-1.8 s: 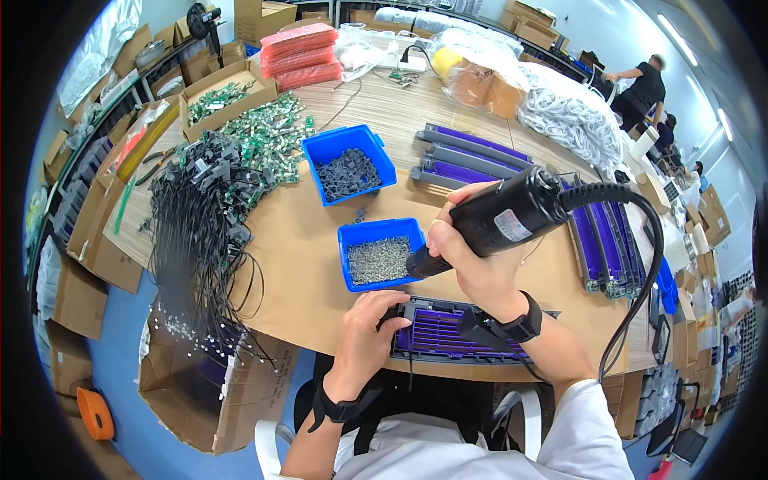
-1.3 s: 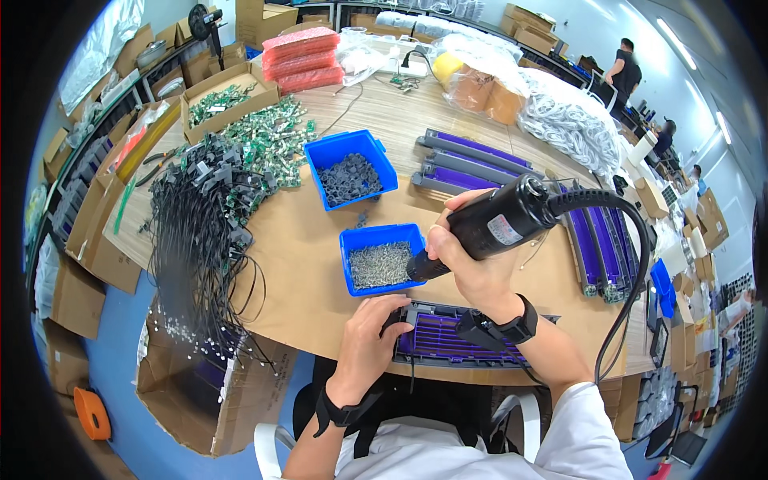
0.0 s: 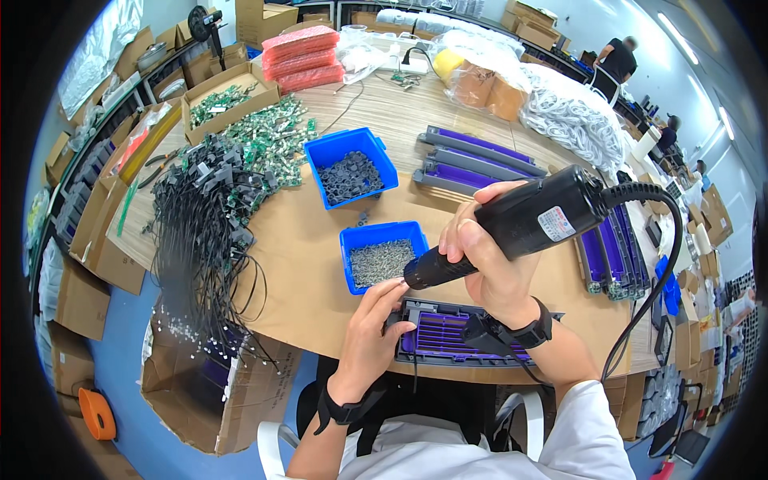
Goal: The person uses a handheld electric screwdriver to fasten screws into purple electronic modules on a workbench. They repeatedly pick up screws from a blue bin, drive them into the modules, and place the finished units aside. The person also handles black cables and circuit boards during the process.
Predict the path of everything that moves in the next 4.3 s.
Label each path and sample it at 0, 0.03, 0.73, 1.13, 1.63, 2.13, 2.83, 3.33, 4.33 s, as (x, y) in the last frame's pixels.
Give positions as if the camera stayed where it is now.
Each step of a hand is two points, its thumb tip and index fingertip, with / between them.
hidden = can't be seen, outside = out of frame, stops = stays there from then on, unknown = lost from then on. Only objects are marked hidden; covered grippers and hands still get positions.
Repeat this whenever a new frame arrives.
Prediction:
black electric screwdriver: (518, 222) (519, 222) (515, 222) (517, 239) (489, 244) (480, 243) (474, 251) (460, 239) (504, 312)
purple and grey module: (466, 335) (466, 335) (466, 334) (461, 336) (461, 337) (461, 338) (463, 340) (463, 340) (479, 352)
left hand: (412, 325)/(406, 286) (411, 326)/(407, 286) (409, 326)/(408, 294) (410, 326)/(405, 302) (411, 325)/(406, 301) (413, 325)/(406, 302) (411, 326)/(405, 304) stops
right hand: (456, 228)/(474, 194) (455, 228)/(473, 194) (446, 237)/(463, 197) (433, 269)/(446, 225) (415, 271)/(433, 231) (407, 276)/(423, 235) (398, 294)/(412, 257) (395, 297)/(403, 262) (510, 321)/(515, 291)

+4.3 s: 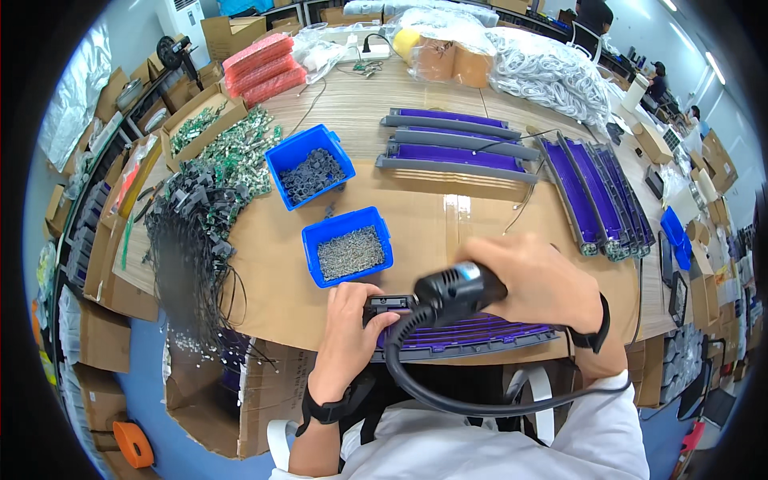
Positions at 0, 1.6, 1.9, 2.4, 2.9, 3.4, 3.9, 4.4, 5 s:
black electric screwdriver: (468, 290) (631, 189) (634, 191) (625, 265) (592, 291) (590, 299) (515, 304) (518, 296) (507, 295)
purple and grey module: (462, 332) (611, 201) (599, 190) stops
purple and grey module: (456, 164) (456, 164) (468, 161) (463, 169) (487, 210) (504, 299) (472, 312) (451, 311) (451, 311)
left hand: (392, 317)/(379, 295) (427, 194)/(421, 143) (428, 194)/(431, 135) (429, 184)/(433, 167) (447, 227)/(458, 206) (465, 320)/(481, 307) (424, 336)/(421, 306) (334, 300)/(321, 235) (230, 209)/(222, 195)
right hand: (478, 299)/(475, 266) (629, 203)/(635, 191) (629, 204)/(639, 192) (625, 278)/(635, 257) (591, 300)/(605, 276) (590, 316)/(603, 290) (526, 321)/(530, 294) (525, 317)/(528, 288) (514, 316)/(520, 290)

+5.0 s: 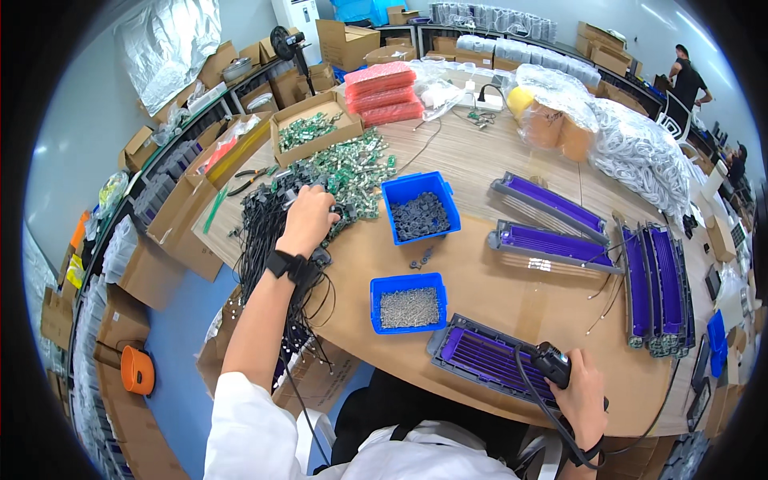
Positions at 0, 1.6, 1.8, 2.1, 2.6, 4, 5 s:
black electric screwdriver: (554, 365) (556, 365) (575, 365) (579, 351) (486, 351) (474, 325) (477, 325)
purple and grey module: (498, 361) (498, 361) (498, 361) (498, 361) (498, 361) (505, 375) (504, 378)
black cable with grey connector: (300, 198) hidden (265, 410) (425, 375) hidden (442, 360) hidden
right hand: (554, 384)/(566, 363) (558, 383)/(570, 361) (572, 381)/(587, 354) (560, 373)/(578, 333) (487, 370)/(487, 332) (483, 342)/(485, 316) (481, 345)/(486, 315)

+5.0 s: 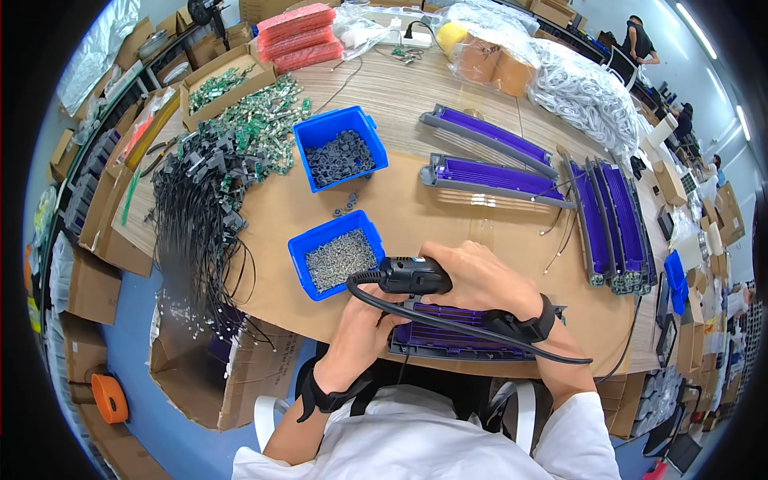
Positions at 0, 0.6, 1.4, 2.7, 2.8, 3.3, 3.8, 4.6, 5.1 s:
black electric screwdriver: (420, 276) (413, 276) (465, 216) (472, 225) (476, 226) (483, 226) (510, 248) (502, 254) (487, 258)
purple and grey module: (462, 332) (459, 334) (436, 328) (431, 326) (433, 327) (435, 326) stops
left hand: (401, 317)/(405, 294) (397, 316)/(401, 284) (391, 316)/(391, 293) (397, 315)/(386, 277) (397, 315)/(386, 275) (395, 317)/(388, 280) (395, 314)/(391, 289) stops
right hand: (429, 298)/(430, 263) (427, 296)/(423, 267) (403, 256)/(414, 214) (417, 228)/(449, 180) (421, 229)/(454, 181) (423, 232)/(451, 186) (424, 272)/(448, 222) (415, 282)/(431, 240) (403, 300)/(414, 261)

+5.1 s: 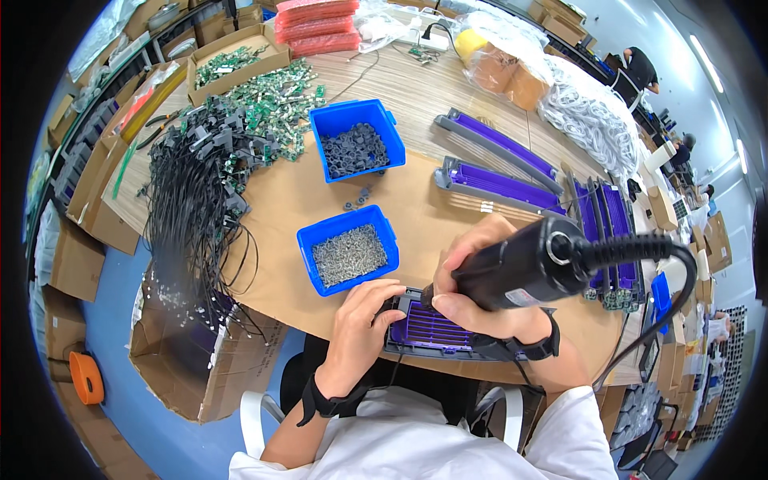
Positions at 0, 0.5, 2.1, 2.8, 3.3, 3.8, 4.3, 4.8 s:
black electric screwdriver: (516, 266) (499, 246) (483, 224) (501, 222) (497, 222) (501, 223) (509, 221) (508, 224)
left hand: (401, 314)/(400, 289) (401, 314)/(399, 289) (402, 314)/(398, 285) (404, 315)/(393, 269) stops
right hand: (429, 302)/(443, 263) (419, 292)/(439, 261) (422, 222)/(450, 188) (444, 219)/(474, 179) (439, 220)/(466, 183) (439, 222)/(467, 183) (446, 220)/(478, 180) (443, 225)/(473, 183)

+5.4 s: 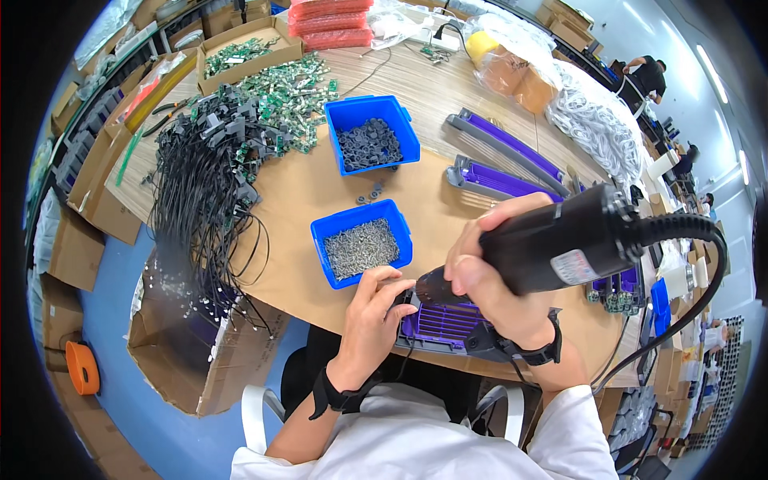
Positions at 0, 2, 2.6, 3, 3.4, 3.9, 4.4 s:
black electric screwdriver: (540, 248) (516, 245) (520, 343) (527, 367) (532, 372) (559, 381) (647, 255)
purple and grey module: (462, 326) (477, 323) (465, 336) (472, 347) (477, 348) (520, 346) (612, 261)
black cable with grey connector: (401, 304) (395, 302) (396, 321) hidden hidden hidden hidden
left hand: (411, 307)/(411, 281) (408, 309)/(407, 276) (424, 330)/(424, 292) (413, 337)/(424, 320) (405, 339)/(422, 323) (451, 350)/(453, 309) (483, 385)/(509, 348)
right hand: (451, 258)/(477, 219) (474, 278)/(489, 240) (516, 340)/(515, 324) (515, 360)/(518, 349) (518, 366)/(522, 357) (547, 370)/(556, 364) (640, 271)/(656, 258)

